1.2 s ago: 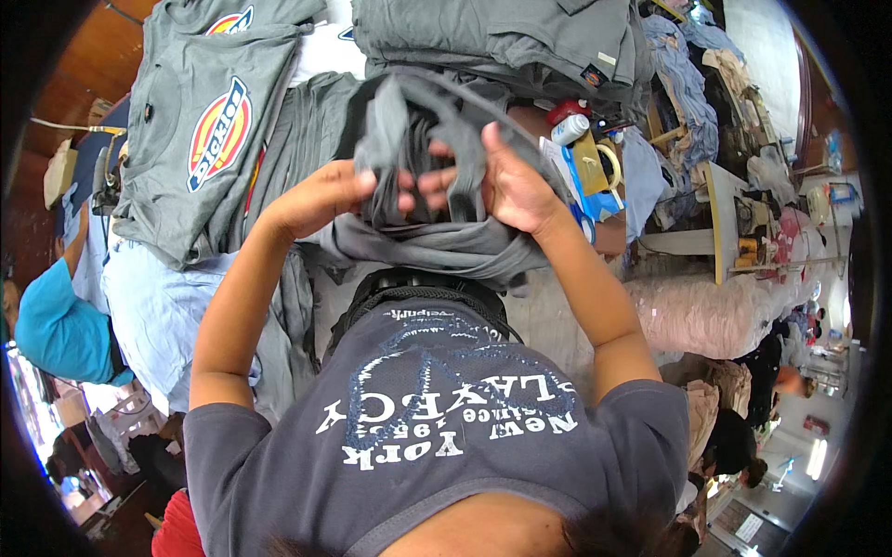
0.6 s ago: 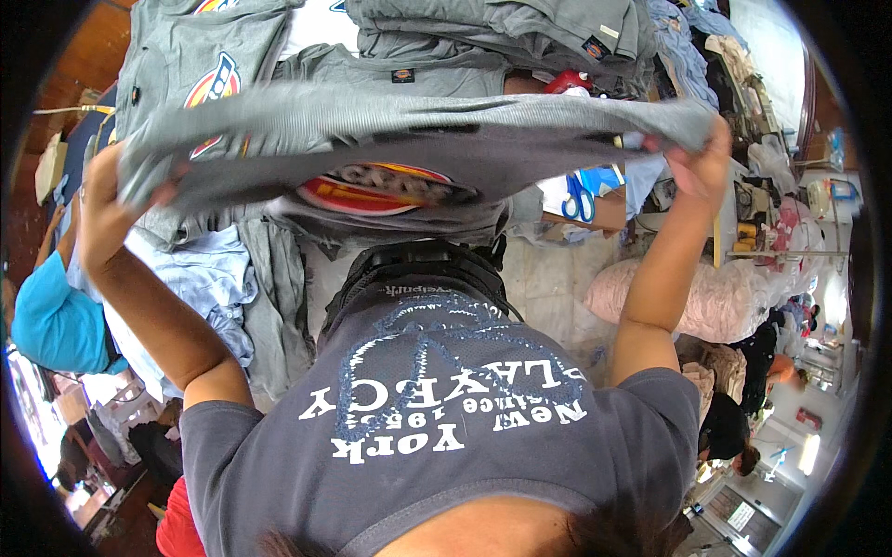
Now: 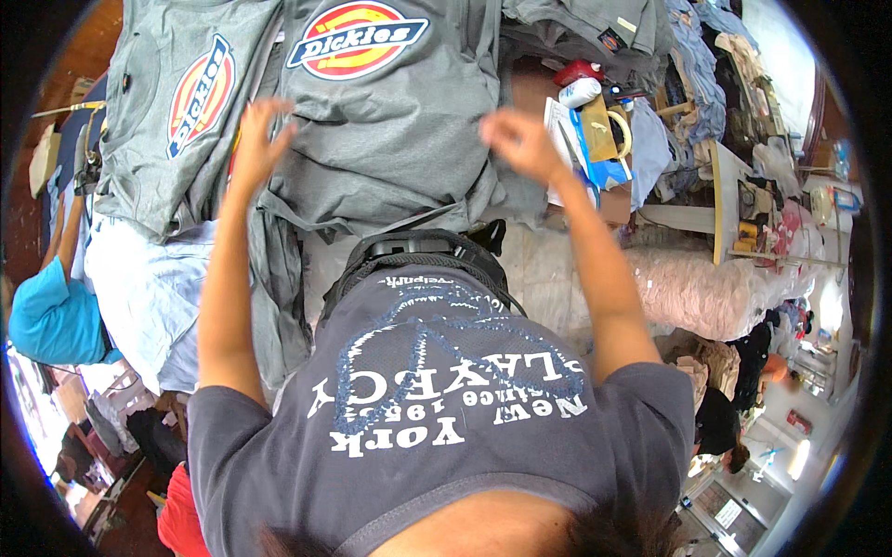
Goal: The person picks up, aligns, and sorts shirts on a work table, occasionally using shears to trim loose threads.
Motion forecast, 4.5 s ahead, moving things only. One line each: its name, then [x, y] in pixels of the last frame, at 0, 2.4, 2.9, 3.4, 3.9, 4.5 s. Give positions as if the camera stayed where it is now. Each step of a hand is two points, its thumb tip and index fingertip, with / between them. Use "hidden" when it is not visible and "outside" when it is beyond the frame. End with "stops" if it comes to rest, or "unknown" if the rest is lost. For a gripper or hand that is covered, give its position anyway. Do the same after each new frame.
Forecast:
grey sleeveless Dickies logo shirt: [379, 111] [191, 18] [419, 132] [413, 147] [409, 141] [414, 123]
left hand: [290, 128]/[290, 109] [67, 154]/[71, 125] [282, 242]/[270, 240] [263, 249]/[262, 242] [283, 273]/[274, 248] [294, 152]/[278, 141]

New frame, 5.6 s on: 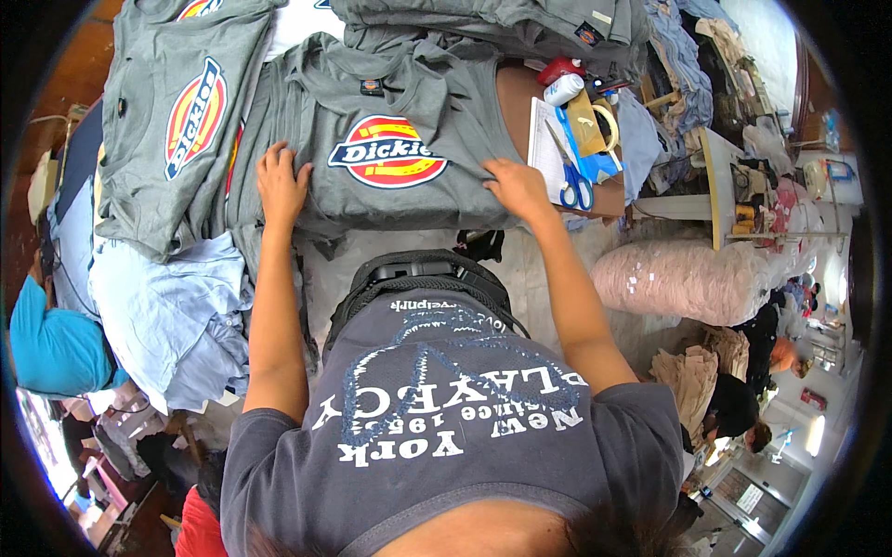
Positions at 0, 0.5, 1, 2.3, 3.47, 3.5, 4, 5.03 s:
grey sleeveless Dickies logo shirt: [393, 202] [402, 227] [395, 193] [409, 285] [406, 196] [407, 195] [403, 194] [385, 208]
left hand: [304, 166]/[290, 152] [302, 188]/[281, 177] [310, 188]/[324, 190] [230, 263]/[254, 254] [297, 112]/[302, 130] [294, 115]/[295, 131] [306, 126]/[321, 104] [223, 210]/[210, 191]
right hand: [492, 186]/[491, 163] [536, 184]/[542, 175] [448, 194]/[439, 191] [585, 287]/[562, 280] [508, 88]/[488, 96] [509, 91]/[492, 100] [468, 99]/[476, 82] [607, 153]/[603, 154]

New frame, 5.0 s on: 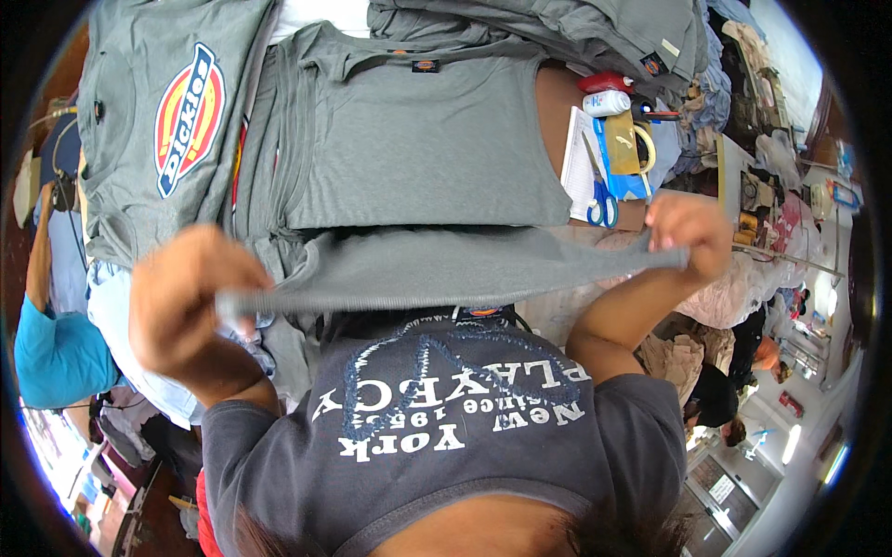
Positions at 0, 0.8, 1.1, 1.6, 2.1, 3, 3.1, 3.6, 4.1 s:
grey sleeveless Dickies logo shirt: [446, 272] [422, 175] [410, 162] [406, 160] [439, 162] [448, 173] [449, 173] [432, 181] [442, 179]
left hand: [260, 294]/[232, 259] [403, 117]/[408, 98] [474, 198]/[489, 163] [481, 159]/[492, 138] [523, 68]/[527, 62] [504, 72]/[512, 55] [431, 61]/[429, 45] [322, 88]/[320, 88] [320, 55]/[308, 63]
right hand: [665, 221]/[658, 217] [516, 77]/[536, 67] [501, 75]/[516, 69] [524, 141]/[533, 140] [492, 197]/[505, 188] [560, 231]/[568, 225] [564, 199]/[570, 193] [517, 92]/[528, 82] [570, 97]/[574, 91]

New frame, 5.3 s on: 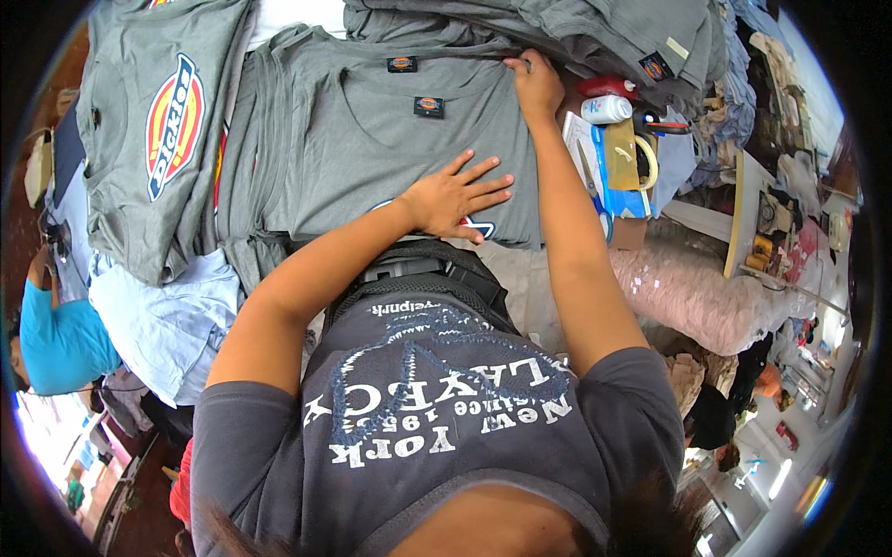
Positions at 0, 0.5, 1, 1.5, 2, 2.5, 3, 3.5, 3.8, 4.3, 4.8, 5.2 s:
grey sleeveless Dickies logo shirt: [401, 170] [416, 165] [405, 159] [416, 173] [410, 185] [407, 204] [409, 180] [409, 179] [396, 178] [402, 179] [408, 169] [401, 168]
left hand: [486, 236]/[509, 193] [343, 64]/[325, 61] [351, 50]/[324, 52] [339, 64]/[325, 58] [284, 92]/[285, 83] [261, 90]/[262, 84] [331, 80]/[310, 69] [398, 136]/[402, 116] [479, 244]/[508, 199] unknown
right hand: [511, 60]/[522, 59] [378, 231]/[357, 196] [378, 236]/[357, 196] [437, 131]/[434, 124] [547, 111]/[556, 105] [555, 105]/[563, 99] [502, 85]/[516, 80] [499, 84]/[517, 80] [502, 70]/[515, 70] [500, 60]/[510, 62] [367, 221]/[349, 187] [354, 230]/[332, 194]

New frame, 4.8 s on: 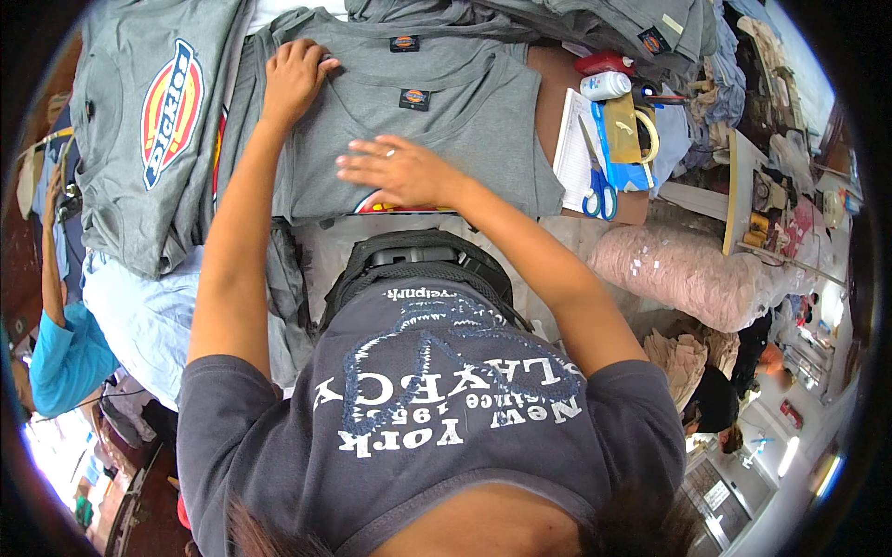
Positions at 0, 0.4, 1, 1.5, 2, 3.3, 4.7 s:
left hand: [339, 59]/[322, 50] [337, 42]/[306, 50] [302, 61]/[295, 60] [308, 47]/[296, 45] [380, 165]/[380, 138] [311, 45]/[309, 35] [317, 217]/[296, 205]
right hand: [373, 202]/[354, 168] [358, 213]/[335, 177] [517, 74]/[523, 62] [512, 59]/[528, 52] [435, 183]/[433, 145] [508, 45]/[518, 38] [526, 228]/[532, 224]

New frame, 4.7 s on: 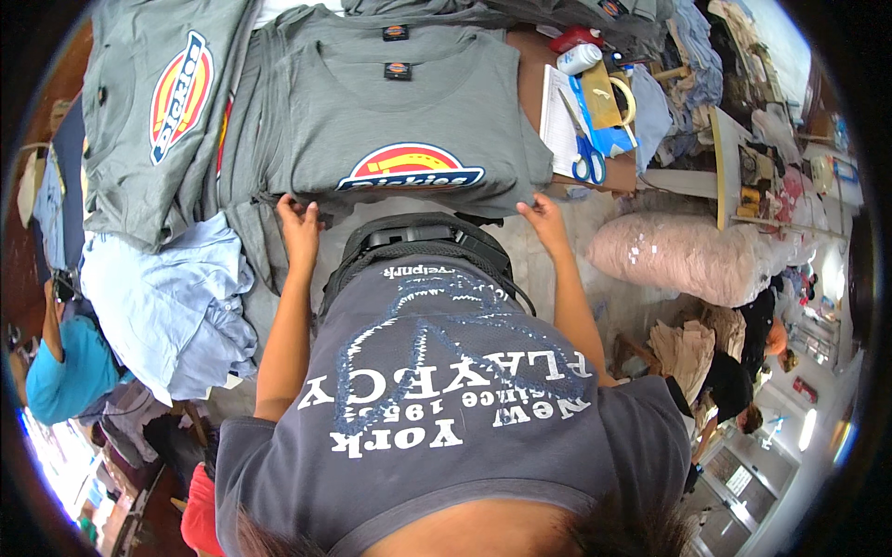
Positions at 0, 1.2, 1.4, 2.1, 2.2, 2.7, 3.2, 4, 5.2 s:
grey sleeveless Dickies logo shirt: [407, 146] [410, 140] [419, 160] outside [297, 110] [373, 159] [354, 264] [353, 112] [470, 93]
left hand: [315, 205]/[295, 195] [307, 90]/[290, 72] [194, 95]/[202, 68] unknown
right hand: [521, 206]/[526, 203] [506, 76]/[518, 60] [630, 77]/[631, 71] unknown

